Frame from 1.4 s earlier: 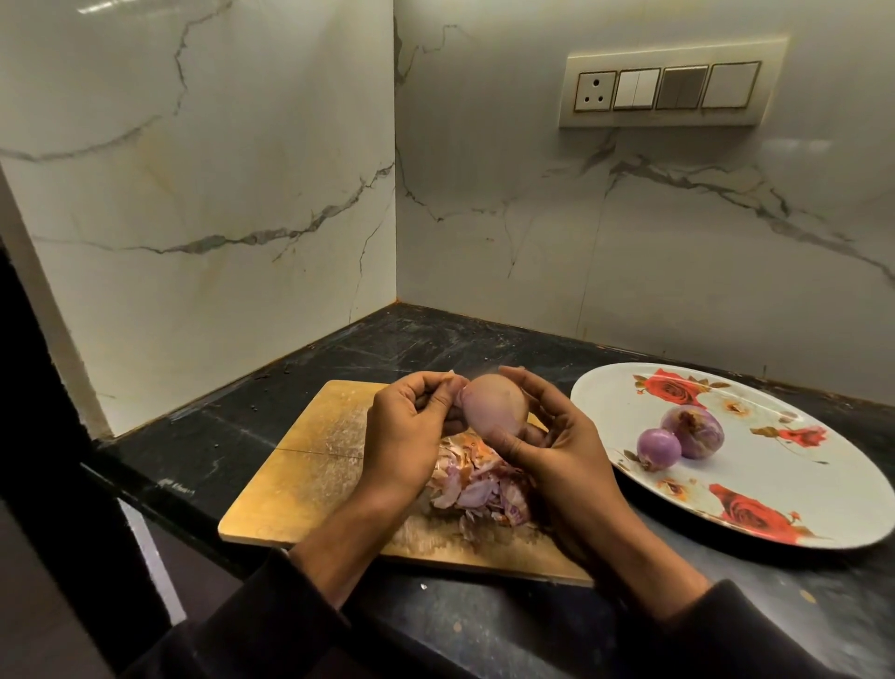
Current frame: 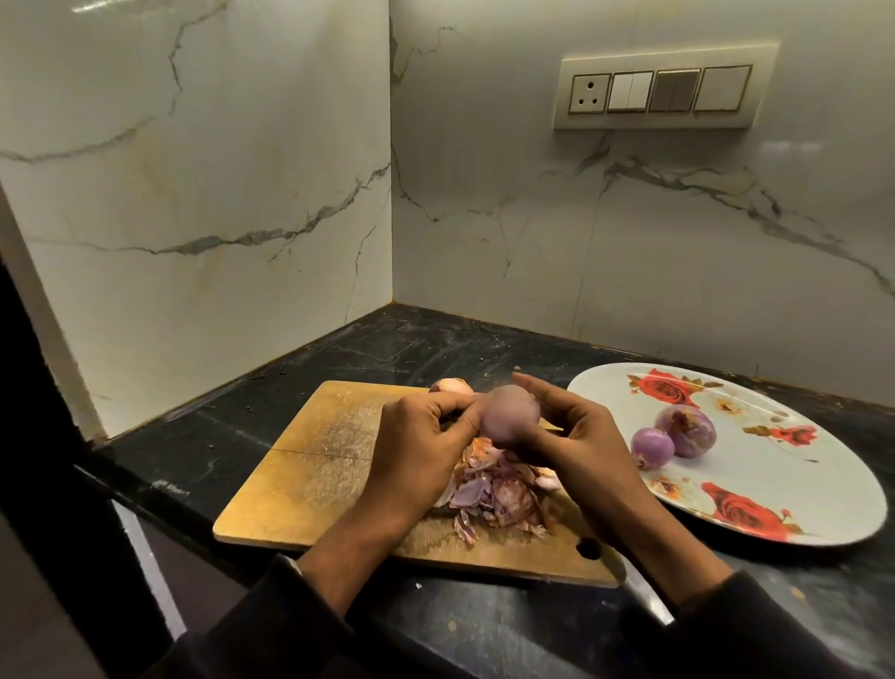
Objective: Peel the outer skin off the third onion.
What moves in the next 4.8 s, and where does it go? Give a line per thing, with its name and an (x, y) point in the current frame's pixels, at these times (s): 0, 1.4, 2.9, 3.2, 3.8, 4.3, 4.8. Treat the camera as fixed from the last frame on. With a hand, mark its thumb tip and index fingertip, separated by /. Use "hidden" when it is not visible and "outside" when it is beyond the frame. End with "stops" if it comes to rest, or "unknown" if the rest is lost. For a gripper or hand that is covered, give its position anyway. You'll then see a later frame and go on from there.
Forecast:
medium red onion: (509, 414) (502, 410) (496, 400) (496, 401) (488, 407) (496, 400) (497, 400)
left hand: (484, 403)/(484, 384) (477, 397)/(481, 369) (469, 388)/(478, 368) (464, 393)/(473, 370) (463, 394)/(468, 370) (470, 389)/(484, 371) (468, 393)/(482, 374)
right hand: (506, 417)/(513, 372) (501, 425)/(506, 378) (505, 409)/(505, 374) (500, 415)/(506, 375) (468, 432)/(493, 375) (487, 418)/(503, 370) (502, 412)/(499, 376)

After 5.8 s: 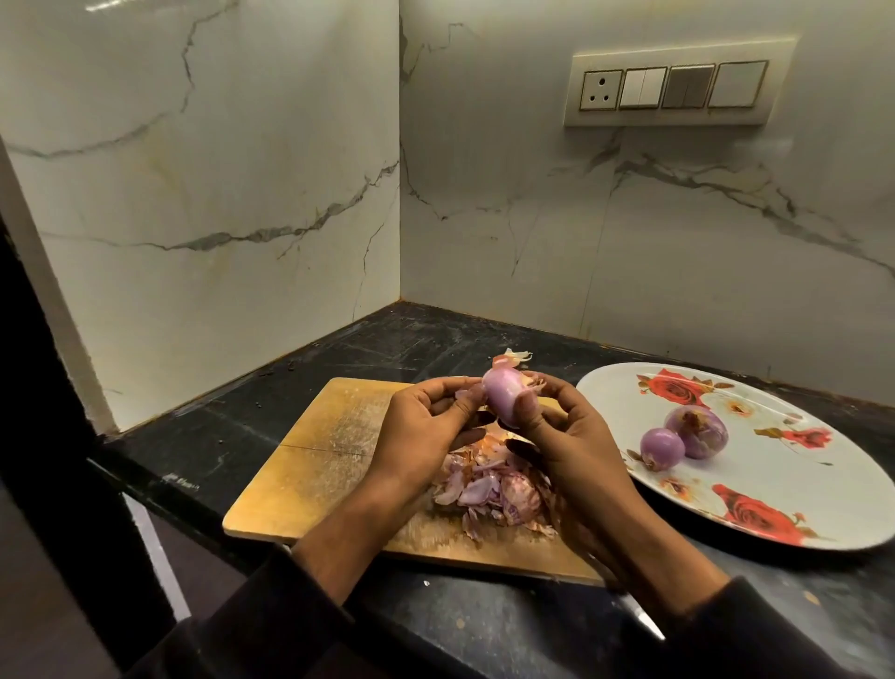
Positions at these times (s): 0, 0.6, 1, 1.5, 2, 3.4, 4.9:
medium red onion: (509, 395) (514, 398) (510, 411) (507, 418) (496, 417) (510, 405) (506, 407)
left hand: (479, 395)/(484, 380) (457, 381)/(479, 386) (499, 404)/(496, 373) (485, 397)/(497, 381) (462, 383)/(471, 375) (480, 391)/(493, 372) (471, 399)/(483, 378)
right hand: (513, 400)/(512, 377) (515, 399)/(511, 370) (491, 425)/(508, 367) (489, 427)/(504, 374) (482, 431)/(495, 375) (505, 416)/(510, 369) (488, 425)/(508, 371)

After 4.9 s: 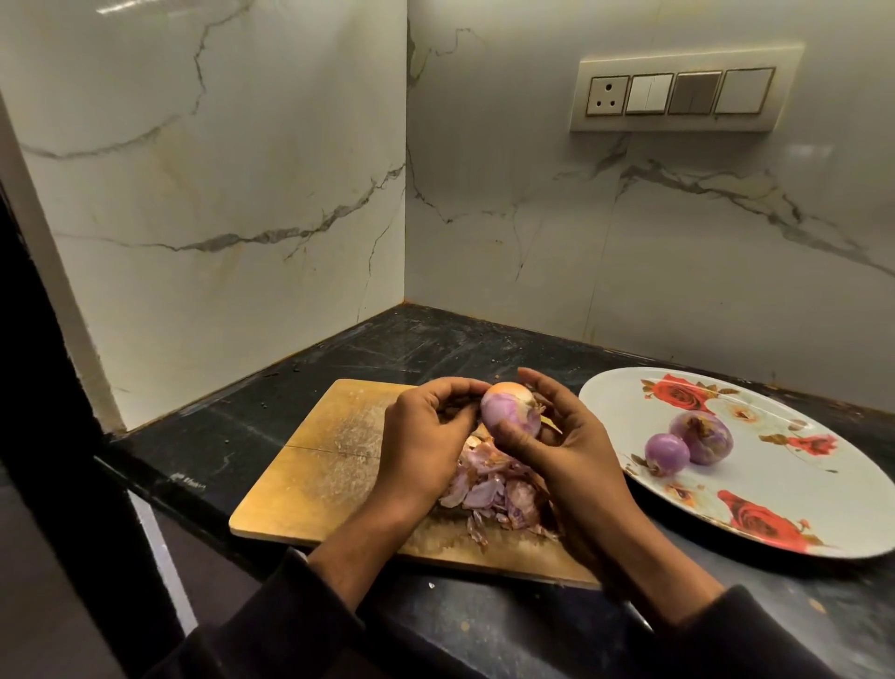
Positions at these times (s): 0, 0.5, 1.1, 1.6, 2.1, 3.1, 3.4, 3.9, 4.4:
medium red onion: (510, 410) (515, 418) (524, 426) (523, 425) (514, 423) (505, 420) (500, 417) (503, 417) (496, 423)
left hand: (476, 402)/(488, 381) (491, 402)/(498, 379) (498, 412)/(505, 392) (500, 409)/(504, 389) (489, 405)/(497, 390) (481, 393)/(484, 378) (465, 379)/(471, 376) (479, 389)/(478, 383) (457, 379)/(467, 388)
right hand: (492, 428)/(513, 374) (495, 431)/(512, 380) (516, 428)/(522, 375) (506, 435)/(515, 378) (495, 437)/(506, 380) (487, 447)/(499, 385) (486, 449)/(503, 373) (488, 444)/(511, 377) (490, 452)/(493, 398)

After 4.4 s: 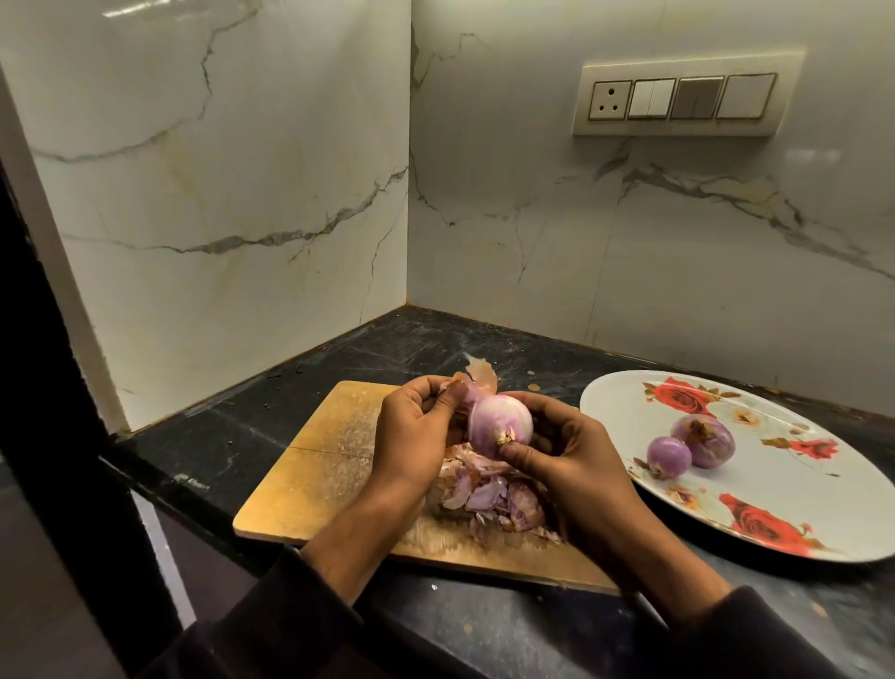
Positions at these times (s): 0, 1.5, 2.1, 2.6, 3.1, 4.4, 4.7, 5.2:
medium red onion: (499, 426) (514, 407) (519, 407) (511, 409) (514, 407) (539, 404) (530, 409) (533, 409)
left hand: (461, 382)/(471, 391) (473, 389)/(486, 387) (486, 398)/(495, 371) (473, 397)/(487, 376) (503, 400)/(500, 376) (521, 412)/(512, 380) (508, 410)/(511, 382) (506, 410)/(511, 384)
right hand: (494, 454)/(497, 401) (537, 404)/(522, 381) (521, 417)/(532, 386) (512, 423)/(515, 386) (516, 409)/(514, 374) (575, 374)/(516, 396) (547, 390)/(515, 400) (525, 409)/(528, 392)

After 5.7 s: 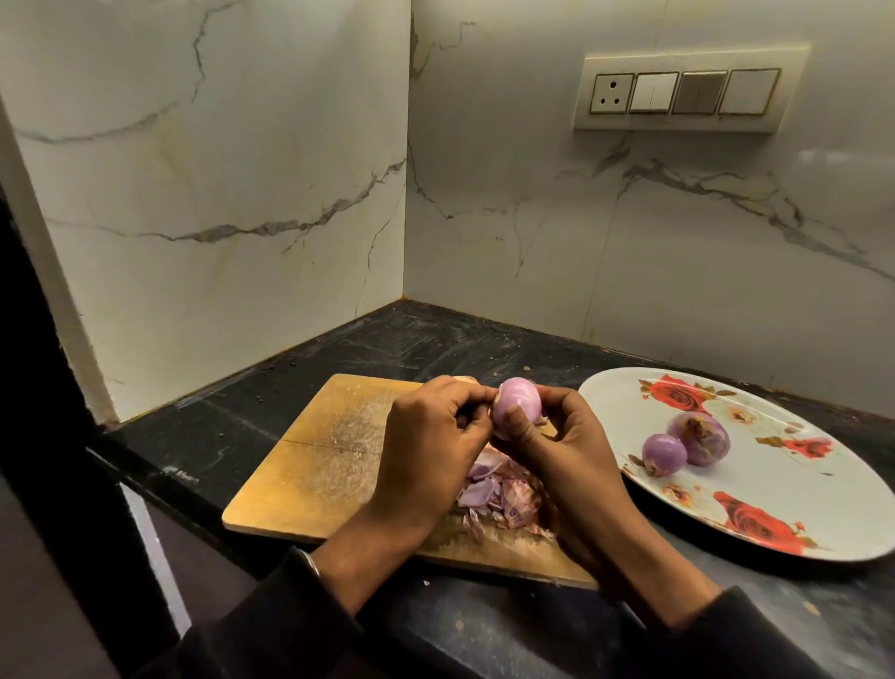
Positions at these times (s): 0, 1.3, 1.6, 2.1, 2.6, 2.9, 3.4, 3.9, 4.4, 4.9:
left hand: (490, 405)/(495, 381) (509, 417)/(500, 413) (504, 411)/(498, 395) (501, 413)/(497, 409) (481, 397)/(488, 399) (488, 392)/(496, 397) (493, 402)/(501, 379) (479, 396)/(485, 387) (486, 394)/(496, 380) (482, 393)/(488, 388)
right hand: (501, 412)/(515, 392) (556, 380)/(507, 396) (556, 379)/(508, 392) (551, 383)/(502, 392) (529, 397)/(515, 370) (504, 419)/(513, 372) (503, 424)/(518, 363) (491, 442)/(504, 374) (503, 429)/(517, 368) (501, 432)/(535, 358)

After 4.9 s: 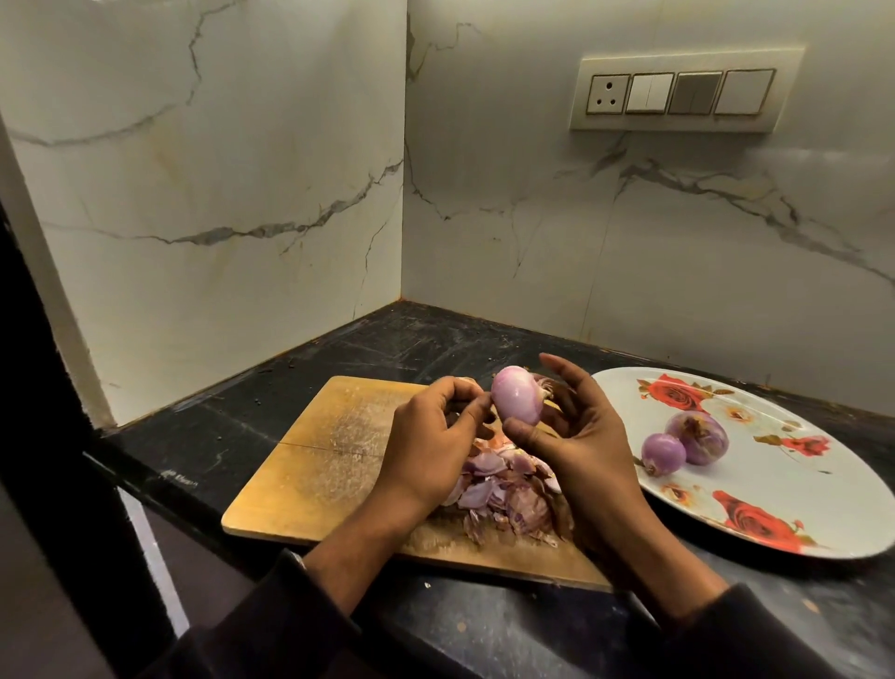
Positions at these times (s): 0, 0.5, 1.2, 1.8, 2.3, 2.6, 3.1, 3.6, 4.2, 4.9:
medium red onion: (516, 396) (512, 395) (502, 410) (499, 417) (506, 411) (506, 415) (508, 419) (507, 420) (498, 418) (497, 411)
left hand: (481, 394)/(487, 389) (504, 397)/(501, 364) (485, 390)/(483, 388) (470, 387)/(481, 388) (450, 379)/(461, 376) (469, 377)/(479, 384) (494, 399)/(495, 386) (487, 394)/(493, 384) (471, 388)/(480, 381) (468, 386)/(478, 380)
right hand: (501, 433)/(534, 359) (506, 428)/(527, 368) (507, 424)/(509, 377) (515, 413)/(497, 392) (521, 412)/(508, 384) (525, 401)/(506, 383) (525, 402)/(503, 385) (512, 411)/(501, 389) (484, 430)/(494, 382) (471, 438)/(492, 377)

